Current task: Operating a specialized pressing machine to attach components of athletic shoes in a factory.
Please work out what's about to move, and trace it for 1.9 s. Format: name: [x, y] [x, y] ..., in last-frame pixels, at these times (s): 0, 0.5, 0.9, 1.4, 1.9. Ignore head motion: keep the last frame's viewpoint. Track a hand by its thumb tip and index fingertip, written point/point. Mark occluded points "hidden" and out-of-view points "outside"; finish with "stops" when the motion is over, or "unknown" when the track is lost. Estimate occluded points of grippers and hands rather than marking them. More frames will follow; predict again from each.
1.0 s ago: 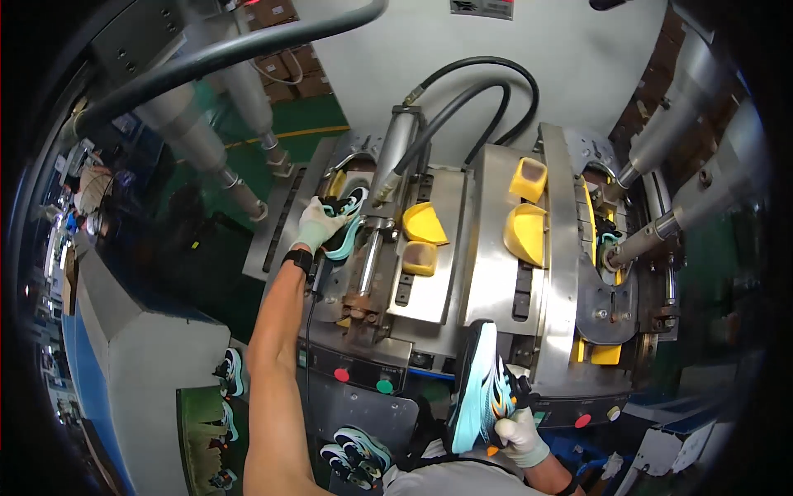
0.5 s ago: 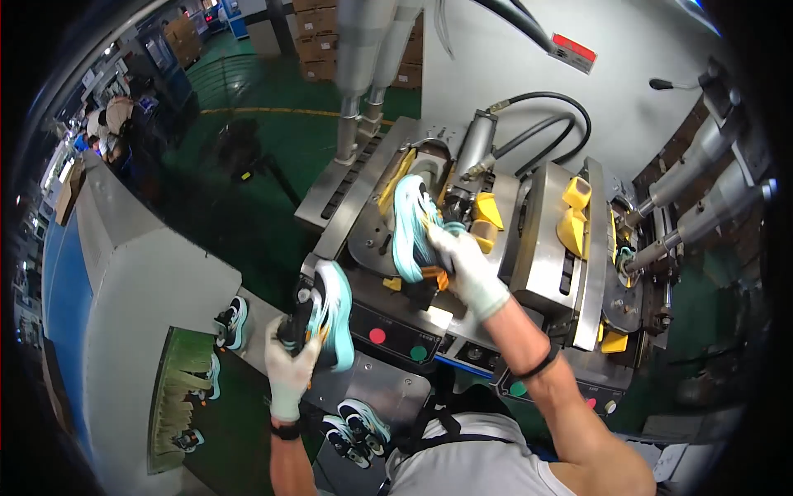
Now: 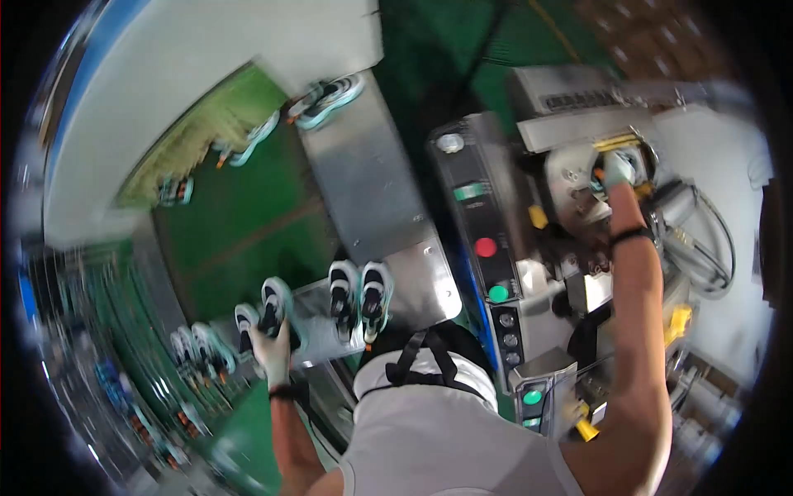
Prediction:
black and turquoise sneaker: [278, 311] [312, 313] [315, 316] [323, 312] [326, 323]
left hand: [292, 316]/[272, 310] [322, 333]/[312, 314] [316, 317]/[320, 311] [316, 301]/[319, 296] [354, 302]/[359, 295]
right hand: [608, 163]/[611, 161] [516, 264]/[542, 237] [453, 320]/[483, 294] [418, 382]/[437, 368] [410, 386]/[426, 377]

